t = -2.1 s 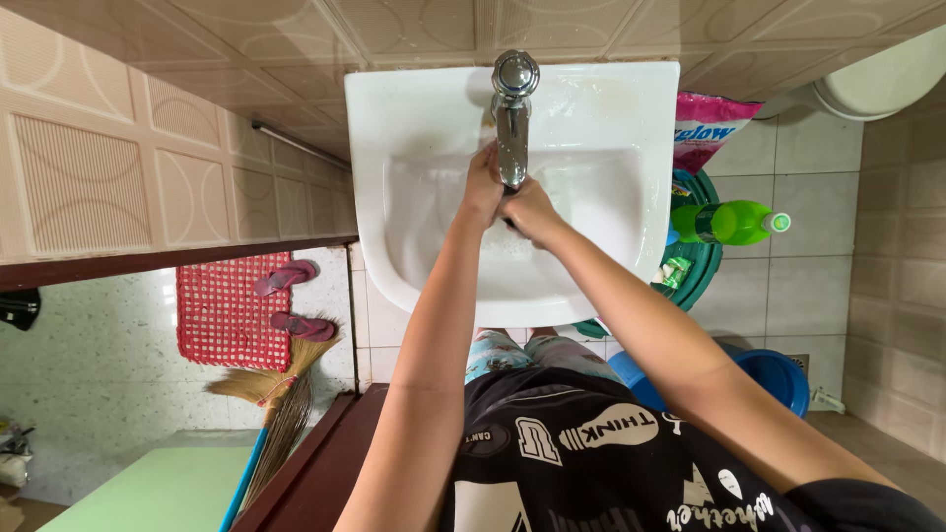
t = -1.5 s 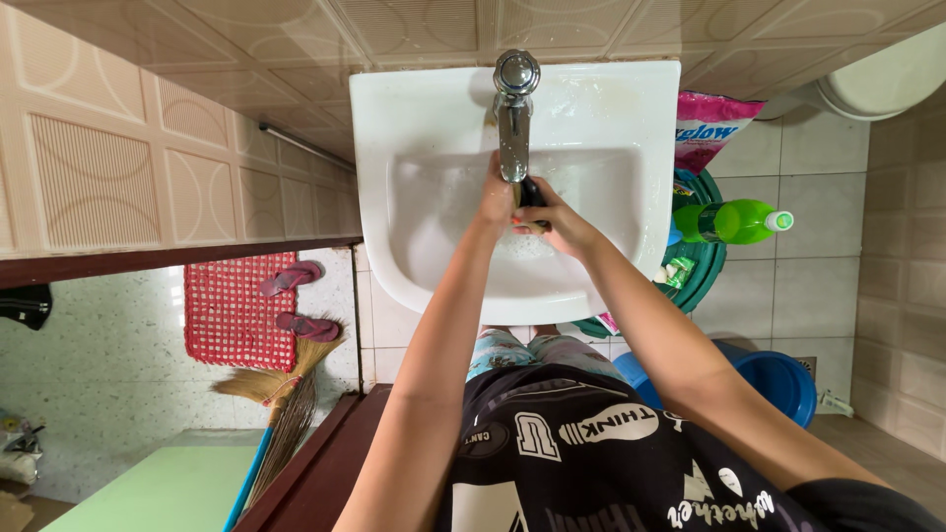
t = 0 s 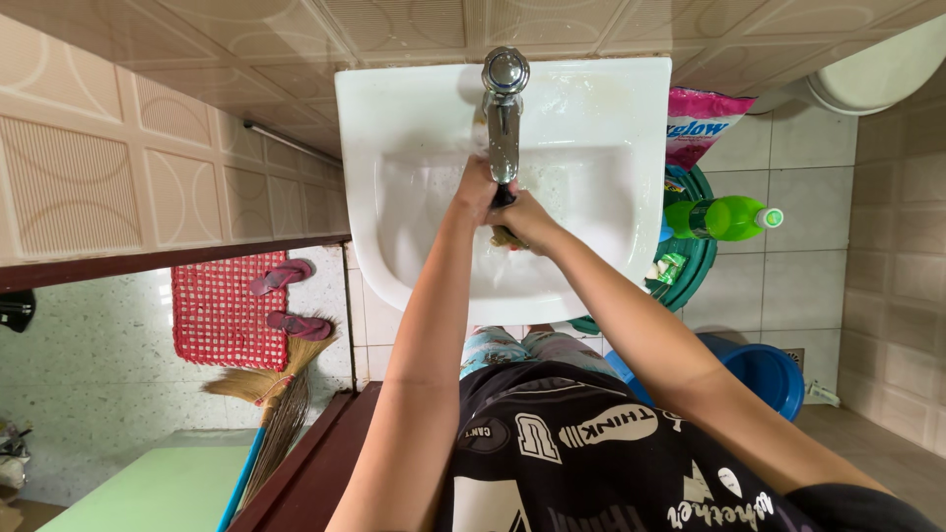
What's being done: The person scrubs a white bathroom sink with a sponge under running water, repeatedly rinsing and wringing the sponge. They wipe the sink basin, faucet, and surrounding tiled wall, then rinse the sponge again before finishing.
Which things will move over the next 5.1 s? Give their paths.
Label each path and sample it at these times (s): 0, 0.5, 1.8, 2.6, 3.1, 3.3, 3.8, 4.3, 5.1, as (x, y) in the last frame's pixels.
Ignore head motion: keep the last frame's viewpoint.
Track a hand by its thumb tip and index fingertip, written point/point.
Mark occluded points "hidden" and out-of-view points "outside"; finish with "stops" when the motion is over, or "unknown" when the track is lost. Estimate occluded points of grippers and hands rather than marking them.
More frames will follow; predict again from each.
orange and black sponge: (504, 210) hidden (492, 201) (521, 205) (524, 211) (513, 202) (506, 212) (507, 225) (495, 229)
left hand: (509, 164)/(511, 172) (511, 166)/(510, 167) (466, 164)/(476, 170) (510, 166)/(507, 167) (512, 190)/(516, 168) (490, 162)/(488, 159) (512, 154)/(523, 151) (519, 144)/(521, 170) (475, 172)/(480, 197)
right hand: (481, 217)/(494, 220) (487, 214)/(498, 211) (473, 179)/(478, 173) (527, 164)/(518, 179) (539, 174)/(511, 201) (531, 169)/(506, 182) (521, 216)/(501, 194) (487, 223)/(491, 216) (489, 259)/(495, 217)

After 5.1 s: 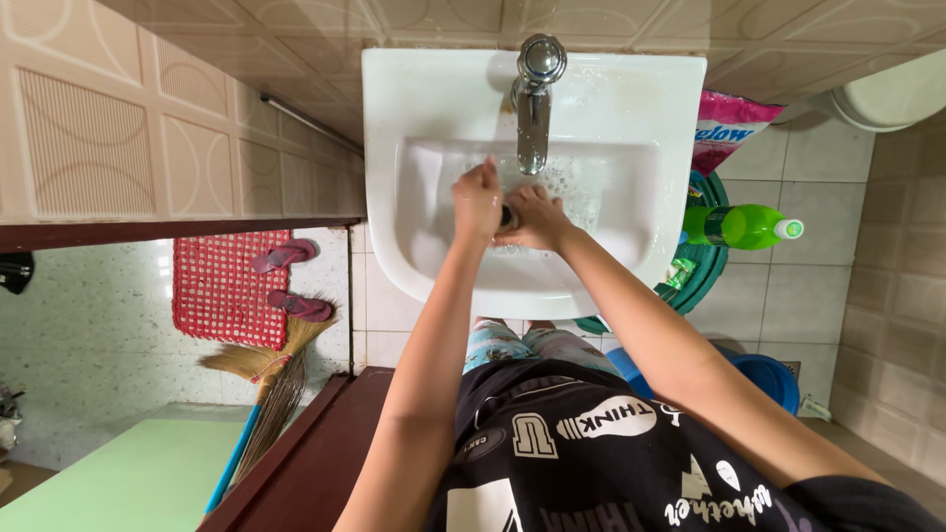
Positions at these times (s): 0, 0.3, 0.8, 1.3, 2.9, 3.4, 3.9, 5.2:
orange and black sponge: (506, 219) (481, 233) (473, 240) (505, 215) (516, 237) (457, 55) (431, 23) (402, 64)
left hand: (489, 160)/(493, 185) (454, 154)/(458, 196) (443, 167)/(453, 206) (467, 153)/(469, 180) (495, 168)/(502, 197) outside outside (395, 136)/(379, 58)
right hand: (496, 249)/(506, 208) (502, 222)/(518, 198) (521, 212)/(520, 213) (531, 175)/(519, 179) (508, 245)/(505, 236) (431, 62)/(439, 64) (381, 23)/(398, 15) (388, 138)/(387, 62)

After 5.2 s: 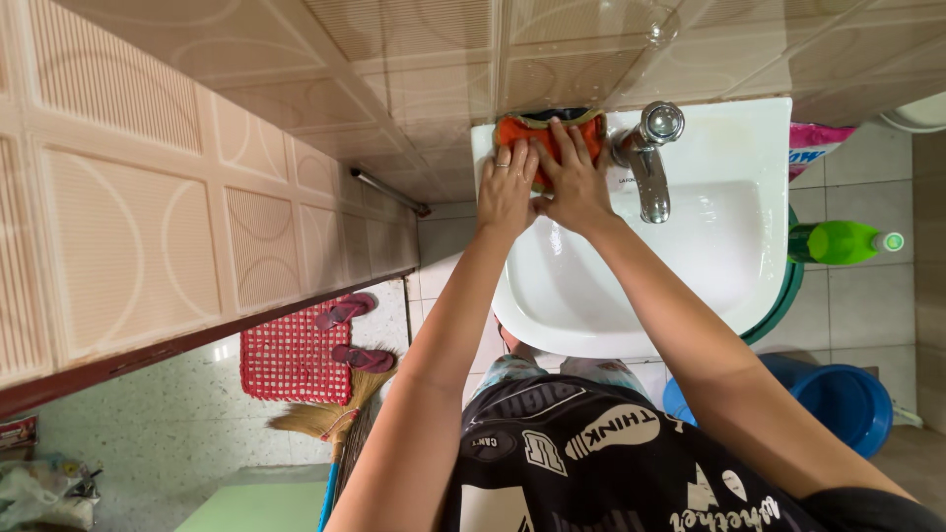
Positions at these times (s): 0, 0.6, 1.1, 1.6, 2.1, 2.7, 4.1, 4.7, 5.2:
orange and black sponge: (550, 142) (526, 144) (520, 164) (540, 154) (541, 149) (501, 287) (624, 241) (633, 242) (634, 260)
left hand: (537, 204)/(530, 139) (514, 190)/(509, 137) (509, 216)/(503, 170) (552, 173)/(563, 140) (519, 173)/(527, 164) (487, 333)/(497, 316) (586, 221)/(585, 219) (628, 208)/(624, 196) (655, 198)/(654, 198)
right hand: (537, 208)/(538, 142) (521, 194)/(517, 154) (512, 210)/(501, 173) (554, 178)/(554, 143) (538, 178)/(533, 141) (517, 337)/(495, 303) (645, 227)/(628, 219) (666, 217)/(622, 220) (614, 267)/(613, 255)

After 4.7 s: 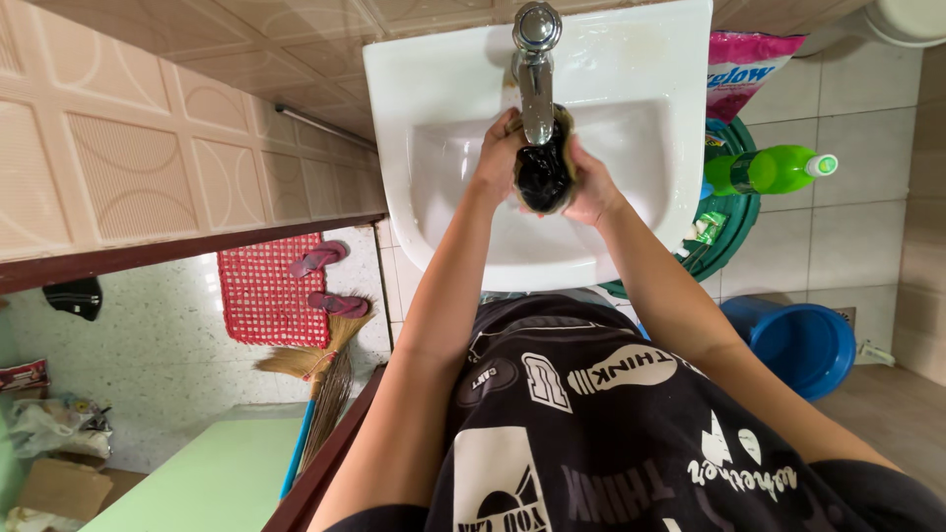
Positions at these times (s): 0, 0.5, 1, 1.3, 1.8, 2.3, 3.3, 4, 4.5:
orange and black sponge: (544, 168) (547, 189) (546, 180) (546, 175) (545, 166) (546, 174) (549, 165) (564, 173) (553, 182)
left hand: (537, 130)/(534, 118) (562, 117)/(566, 118) (558, 125)/(555, 136) (553, 123)/(547, 113) (526, 151)/(529, 123) (555, 119)/(568, 111) (543, 113)/(550, 128) (549, 143)/(551, 117) (558, 121)/(561, 108)
right hand: (576, 139)/(534, 144) (528, 197)/(531, 186) (520, 180)/(530, 176) (525, 166)/(541, 144) (550, 194)/(538, 140) (564, 157)/(531, 150) (527, 171)/(538, 164) (568, 150)/(553, 154) (535, 182)/(538, 181)

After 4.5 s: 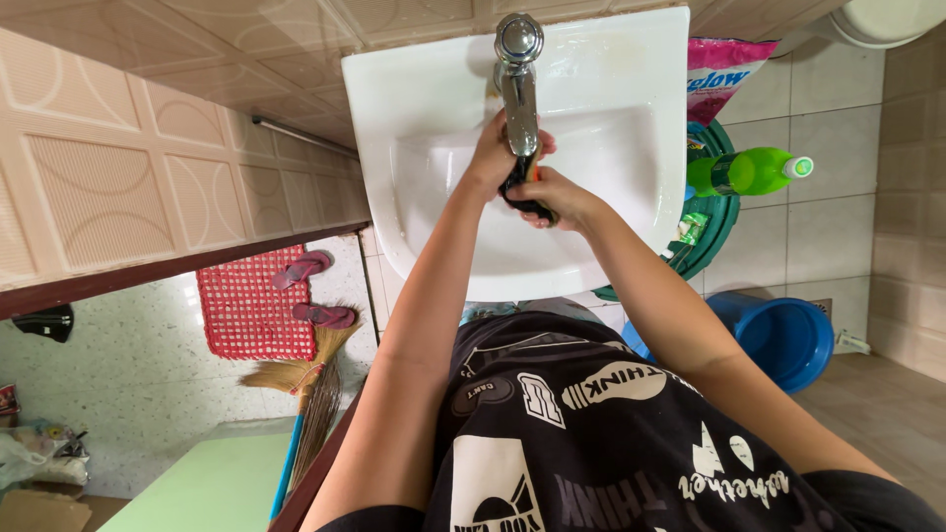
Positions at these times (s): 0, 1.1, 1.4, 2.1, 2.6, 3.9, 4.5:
orange and black sponge: (528, 192) (515, 174) (507, 156) (516, 174) (589, 41) (559, 67) (578, 50)
left hand: (529, 132)/(532, 120) (495, 154)/(488, 122) (483, 141)/(478, 130) (486, 164)/(484, 144) (566, 122)/(558, 90) (537, 137)/(531, 126) (524, 140)/(530, 131)
right hand: (510, 193)/(513, 192) (536, 148)/(523, 130) (542, 136)/(532, 117) (546, 160)/(544, 139) (626, 37)/(605, 11) (570, 97)/(570, 68) (577, 76)/(581, 47)

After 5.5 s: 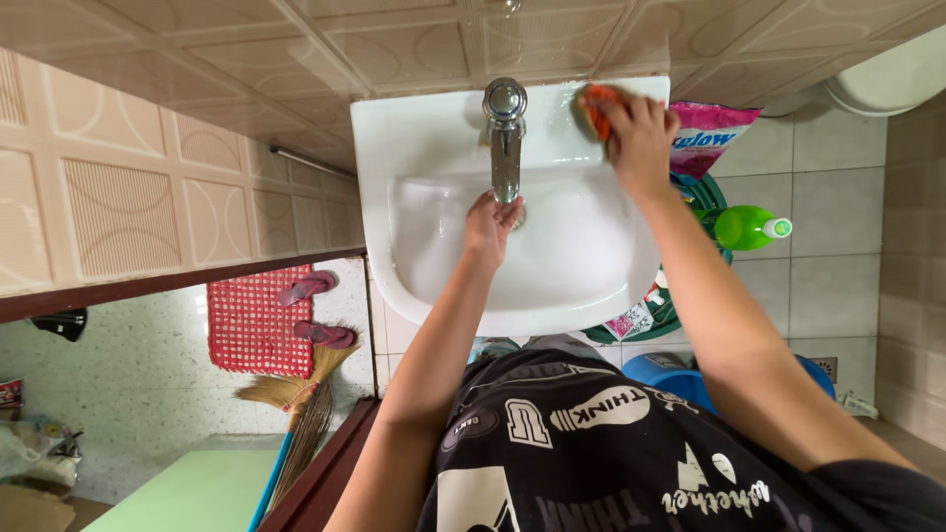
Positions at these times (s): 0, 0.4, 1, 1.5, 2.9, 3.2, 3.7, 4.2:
orange and black sponge: (599, 112) (590, 148) (599, 143) (596, 238) (522, 225) (517, 227) (523, 238) (520, 229)
left hand: (496, 195)/(506, 190) (445, 166)/(458, 161) (489, 194)/(505, 191) (497, 205)/(507, 206) (498, 199)/(500, 194) (507, 184)/(513, 176) (533, 176)/(539, 185) (537, 185)/(533, 191)
right hand: (613, 132)/(599, 100) (604, 170)/(592, 147) (619, 164)/(605, 143) (611, 254)/(596, 236) (565, 189)/(515, 195) (538, 205)/(505, 208) (499, 252)/(500, 250) (493, 238)/(504, 225)

